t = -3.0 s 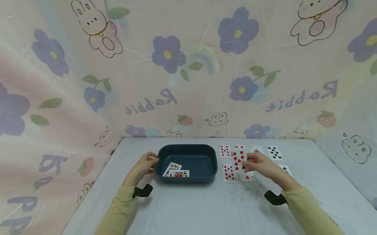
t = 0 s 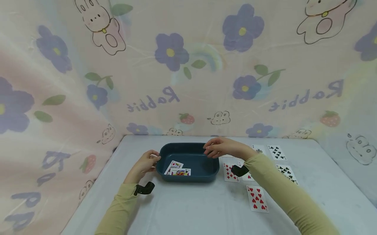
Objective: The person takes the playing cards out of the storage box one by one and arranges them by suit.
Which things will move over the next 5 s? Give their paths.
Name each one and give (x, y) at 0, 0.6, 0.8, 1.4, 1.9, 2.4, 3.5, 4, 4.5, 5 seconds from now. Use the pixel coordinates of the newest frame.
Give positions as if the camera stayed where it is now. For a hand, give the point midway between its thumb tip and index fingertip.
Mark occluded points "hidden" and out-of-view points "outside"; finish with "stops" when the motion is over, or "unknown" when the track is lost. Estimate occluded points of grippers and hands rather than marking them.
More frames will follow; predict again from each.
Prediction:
spade face card: (181, 172) (181, 172) (181, 172) (181, 173) (184, 173) (182, 170) (190, 150) (215, 151) (249, 161) (267, 171)
right hand: (207, 149) (187, 154) (183, 158) (183, 165) (183, 168) (185, 169) (199, 152) (224, 153) (258, 164) (277, 173)

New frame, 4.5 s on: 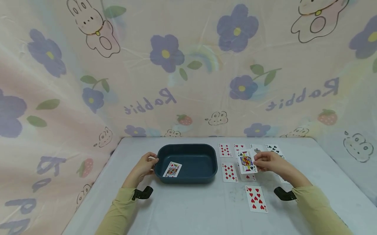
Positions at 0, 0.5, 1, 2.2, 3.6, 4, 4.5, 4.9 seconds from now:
spade face card: (247, 161) (265, 171) stops
right hand: (256, 163) (275, 172) (276, 174) (251, 153) (179, 158) (176, 160) (175, 158) (176, 161)

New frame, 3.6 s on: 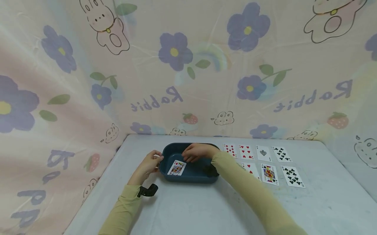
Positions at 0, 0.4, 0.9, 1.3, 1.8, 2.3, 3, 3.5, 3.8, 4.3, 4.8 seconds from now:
queen of diamonds card: (177, 168) (177, 168) (176, 168) (176, 166) (181, 155) (196, 151) (218, 157) (238, 177) (244, 187) (242, 198) (241, 198)
right hand: (184, 156) (181, 159) (180, 157) (181, 160) (189, 151) (204, 147) (229, 164) (249, 183) (254, 194) (252, 204) (250, 201)

